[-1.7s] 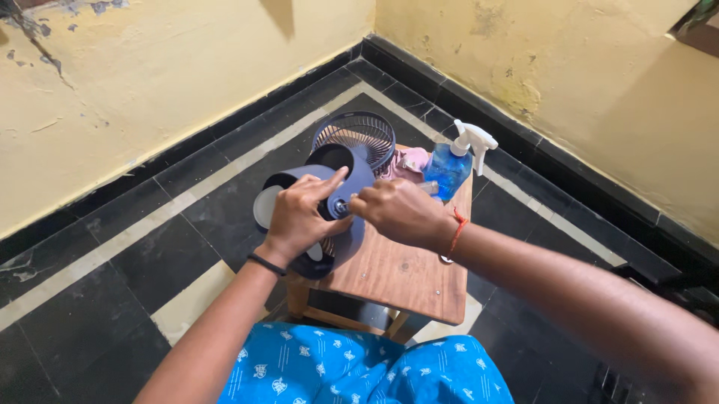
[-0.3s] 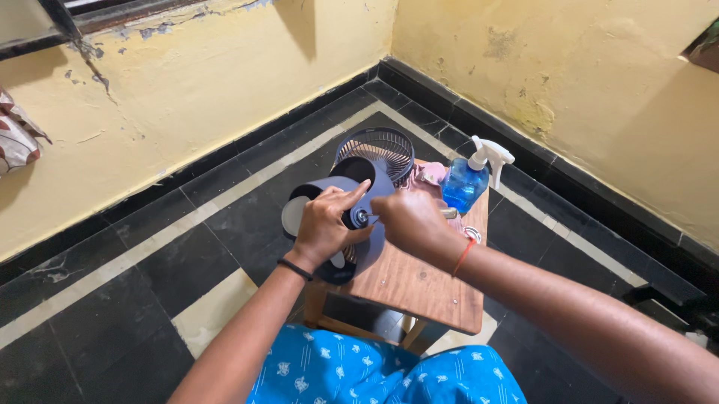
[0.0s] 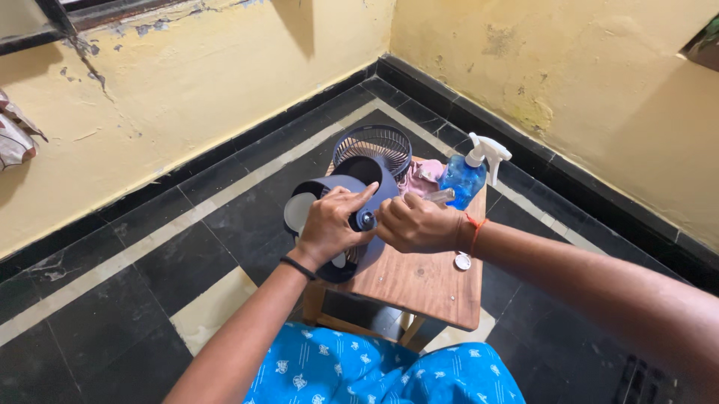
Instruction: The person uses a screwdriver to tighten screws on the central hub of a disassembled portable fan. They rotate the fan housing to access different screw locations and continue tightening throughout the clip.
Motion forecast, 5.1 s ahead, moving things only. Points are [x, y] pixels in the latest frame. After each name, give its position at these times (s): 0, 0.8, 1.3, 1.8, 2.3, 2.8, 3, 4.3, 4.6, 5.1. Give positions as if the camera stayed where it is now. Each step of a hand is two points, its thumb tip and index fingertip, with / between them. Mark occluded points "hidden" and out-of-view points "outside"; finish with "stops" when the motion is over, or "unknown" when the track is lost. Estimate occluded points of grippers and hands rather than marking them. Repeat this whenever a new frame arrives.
small clear-handled screwdriver: [418, 205] [426, 270] [424, 267] stops
left hand: [372, 227]/[377, 183] [371, 228]/[366, 180] [368, 234]/[366, 181] [365, 237]/[362, 179] [369, 254]/[349, 169] [362, 244]/[353, 184] [361, 244]/[352, 185] [360, 250]/[357, 189] [361, 249]/[356, 188] [366, 249]/[361, 192]
right hand: [391, 222]/[393, 214] [402, 258]/[406, 253] [367, 224]/[366, 218] [360, 223]/[376, 234] [368, 241]/[355, 206] [361, 241]/[351, 207] [364, 238]/[351, 205] [360, 238]/[359, 213] [354, 229]/[363, 217] [409, 213]/[411, 208]

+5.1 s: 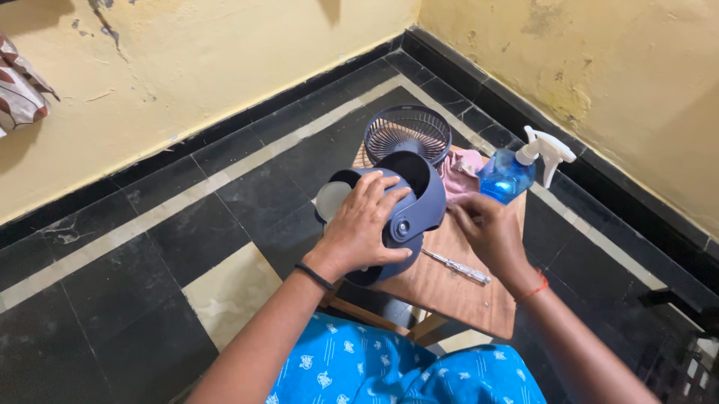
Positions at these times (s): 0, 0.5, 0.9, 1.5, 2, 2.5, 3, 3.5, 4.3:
small clear-handled screwdriver: [456, 266] [482, 250] [444, 254] [436, 244] [442, 233] [435, 223] [437, 242] [431, 224] [431, 227]
left hand: [405, 252]/[405, 189] [415, 248]/[409, 194] [410, 238]/[417, 182] [408, 236]/[418, 194] [410, 239]/[413, 193] [408, 235]/[410, 200] [408, 239]/[413, 210] [401, 237]/[408, 204] [398, 230]/[401, 199]
right hand: [451, 213]/[452, 208] [474, 243]/[473, 237] [447, 256]/[423, 235] [432, 251]/[420, 232] [451, 247]/[423, 221] [455, 238]/[416, 209] [424, 245]/[420, 243] [456, 238]/[415, 210] [412, 226]/[417, 241]

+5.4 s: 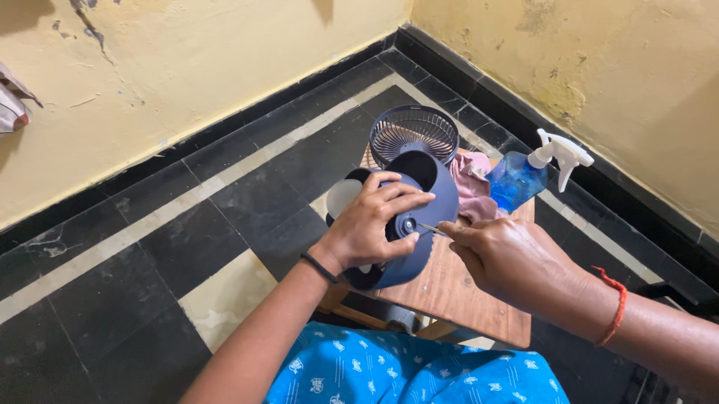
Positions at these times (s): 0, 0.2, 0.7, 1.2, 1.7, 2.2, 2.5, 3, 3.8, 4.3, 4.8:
dark blue portable fan body: [395, 218] [399, 218] [403, 223] [411, 226] [408, 227] [405, 228] [404, 228] [403, 228] [402, 227] [396, 224] [397, 220]
small clear-handled screwdriver: [452, 236] [453, 238] [464, 228] [445, 248] [443, 249] [447, 248] [446, 246] [446, 246] [447, 237] [436, 231] [448, 227]
left hand: [411, 241]/[429, 198] [416, 235]/[437, 187] [404, 229]/[421, 180] [416, 215]/[425, 200] [417, 216]/[425, 202] [413, 214]/[423, 201] [413, 216]/[423, 202] [413, 216]/[423, 202] [412, 212]/[425, 202] [402, 199]/[417, 192] [395, 224]/[422, 188]
right hand: [455, 249]/[435, 228] [454, 250]/[437, 229] [453, 236]/[452, 223] [443, 261]/[436, 236] [448, 262]/[431, 240] [464, 265]/[430, 238] [462, 263]/[429, 237] [470, 264]/[429, 236] [467, 255]/[430, 232] [457, 244]/[418, 223] [476, 237]/[426, 219]

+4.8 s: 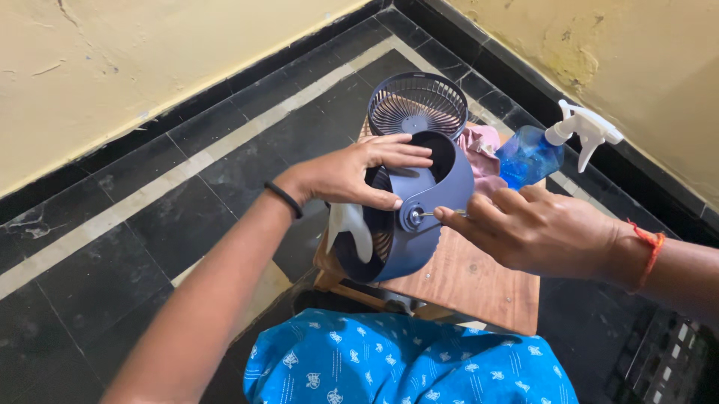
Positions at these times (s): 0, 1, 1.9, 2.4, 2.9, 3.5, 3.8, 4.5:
small clear-handled screwdriver: [458, 214] [475, 222] [473, 205] [477, 221] [464, 204] [460, 217] stops
left hand: [398, 210]/[429, 168] [410, 229]/[431, 197] [414, 223]/[427, 187] [420, 226]/[431, 195] [415, 199]/[415, 182] [409, 201]/[406, 192] stops
right hand: [490, 225]/[434, 206] [507, 244]/[452, 210] [497, 238]/[447, 189] [477, 225]/[457, 215] [496, 225]/[453, 201] [466, 227]/[445, 212] [492, 233]/[446, 199] [496, 242]/[447, 200]

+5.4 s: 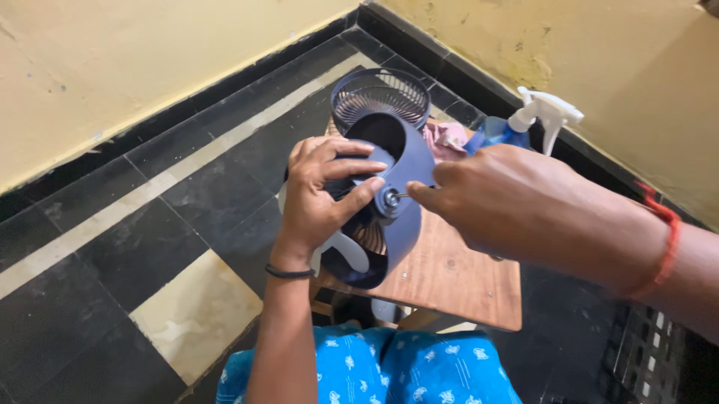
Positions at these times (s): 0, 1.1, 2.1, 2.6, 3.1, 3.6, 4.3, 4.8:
dark blue portable fan body: [362, 199] [378, 190] [377, 191] [379, 195] stops
small clear-handled screwdriver: [433, 195] [433, 188] [459, 193] [464, 206] [460, 200] [455, 199] [446, 209] [448, 203]
left hand: [380, 185]/[379, 170] [371, 176]/[375, 159] [398, 185]/[395, 171] [397, 188]/[393, 174] [396, 188]/[393, 174] [396, 189]/[394, 175] [389, 183]/[387, 169] [399, 189]/[398, 176]
right hand: [476, 221]/[429, 184] [436, 193]/[430, 192] [461, 209]/[443, 191] [472, 218]/[450, 199] [467, 213]/[446, 194] [473, 210]/[439, 191] [436, 211]/[422, 201] [458, 215]/[440, 207]

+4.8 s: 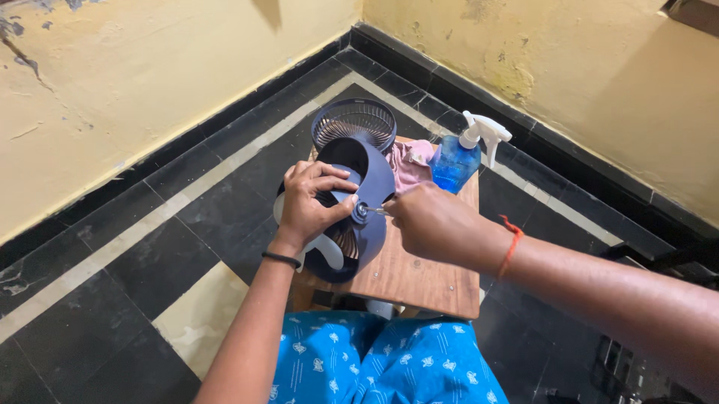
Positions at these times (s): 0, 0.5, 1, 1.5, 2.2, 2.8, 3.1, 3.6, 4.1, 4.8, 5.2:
right hand: [403, 220]/[392, 215] [414, 226]/[393, 208] [391, 214]/[392, 220] [398, 225]/[397, 217] [408, 229]/[400, 213] [415, 228]/[393, 206] [407, 224]/[396, 203] [412, 233]/[395, 210] [410, 224]/[412, 216] [414, 225]/[409, 213] [394, 233]/[396, 236]

